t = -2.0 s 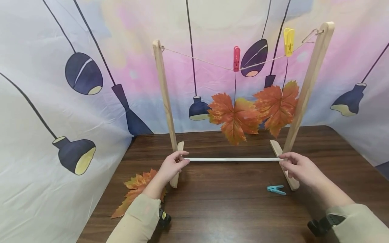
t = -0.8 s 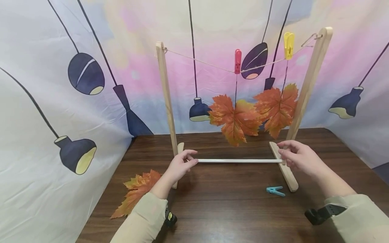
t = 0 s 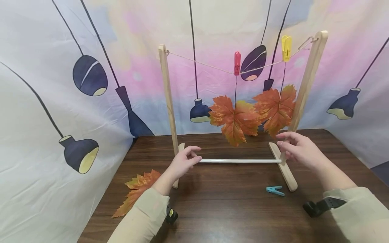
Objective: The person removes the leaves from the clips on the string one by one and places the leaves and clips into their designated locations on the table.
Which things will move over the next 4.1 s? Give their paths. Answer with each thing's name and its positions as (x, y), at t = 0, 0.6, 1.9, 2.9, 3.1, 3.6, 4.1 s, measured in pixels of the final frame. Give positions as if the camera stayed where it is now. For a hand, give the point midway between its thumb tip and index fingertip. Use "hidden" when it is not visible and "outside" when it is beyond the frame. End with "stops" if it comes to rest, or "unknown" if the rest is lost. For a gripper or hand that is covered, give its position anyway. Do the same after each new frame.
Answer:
left hand: (197, 154) (205, 144) (214, 130) (214, 118) (214, 117) (221, 116) (225, 112)
right hand: (272, 140) (270, 133) (259, 112) (250, 96) (249, 91) (248, 79) (249, 70)

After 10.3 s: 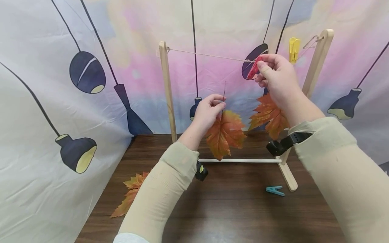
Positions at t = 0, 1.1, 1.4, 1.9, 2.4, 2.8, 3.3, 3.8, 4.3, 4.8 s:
orange maple leaf: (224, 132) (216, 138) (214, 140) (211, 142) (208, 144) (207, 145) (203, 150) (199, 154) (195, 158) (192, 161)
red clothespin: (255, 68) (255, 89) (256, 93) (259, 101) (261, 108) (261, 111) (259, 117) (256, 122) (257, 126) (259, 131)
left hand: (222, 101) (215, 109) (213, 109) (209, 112) (210, 115) (209, 116) (206, 121) (204, 125) (202, 129) (201, 133)
right hand: (254, 60) (253, 82) (254, 86) (256, 94) (260, 101) (260, 107) (259, 113) (257, 118) (257, 124) (259, 129)

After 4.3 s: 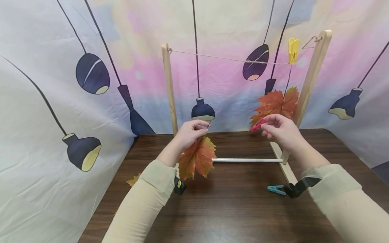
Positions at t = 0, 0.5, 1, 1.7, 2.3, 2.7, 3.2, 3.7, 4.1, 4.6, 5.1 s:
orange maple leaf: (196, 157) (194, 159) (189, 165) (180, 170) (174, 177) (170, 180) (166, 182) (161, 186) (158, 187) (155, 188) (150, 189)
red clothespin: (258, 126) (259, 131) (260, 135) (264, 140) (266, 147) (266, 150) (265, 153) (265, 156) (264, 159) (264, 162) (264, 165)
left hand: (204, 129) (203, 133) (201, 141) (191, 147) (184, 154) (181, 156) (176, 157) (171, 162) (170, 163) (165, 164) (159, 165)
right hand: (257, 123) (259, 129) (261, 132) (264, 139) (267, 144) (266, 148) (265, 151) (266, 156) (265, 157) (265, 160) (264, 165)

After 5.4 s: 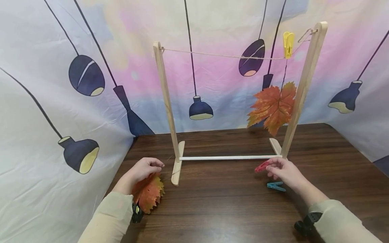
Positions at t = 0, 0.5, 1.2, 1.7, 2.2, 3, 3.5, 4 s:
red clothespin: (262, 167) (261, 174) (260, 178) (259, 180) (260, 183) stops
left hand: (157, 168) (157, 172) (158, 175) (158, 179) (158, 178) (159, 178) (160, 175) (159, 169)
right hand: (263, 166) (261, 173) (259, 177) (262, 181) (265, 185) (265, 188) (264, 187) (266, 183)

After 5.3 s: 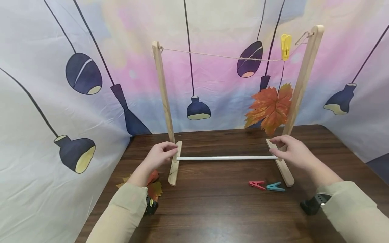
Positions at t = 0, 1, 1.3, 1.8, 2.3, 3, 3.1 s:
left hand: (173, 149) (186, 135) (190, 131) (197, 126) (207, 119) (223, 105) (226, 103)
right hand: (267, 146) (280, 117) (283, 107) (286, 94) (290, 78) (293, 62) (291, 61)

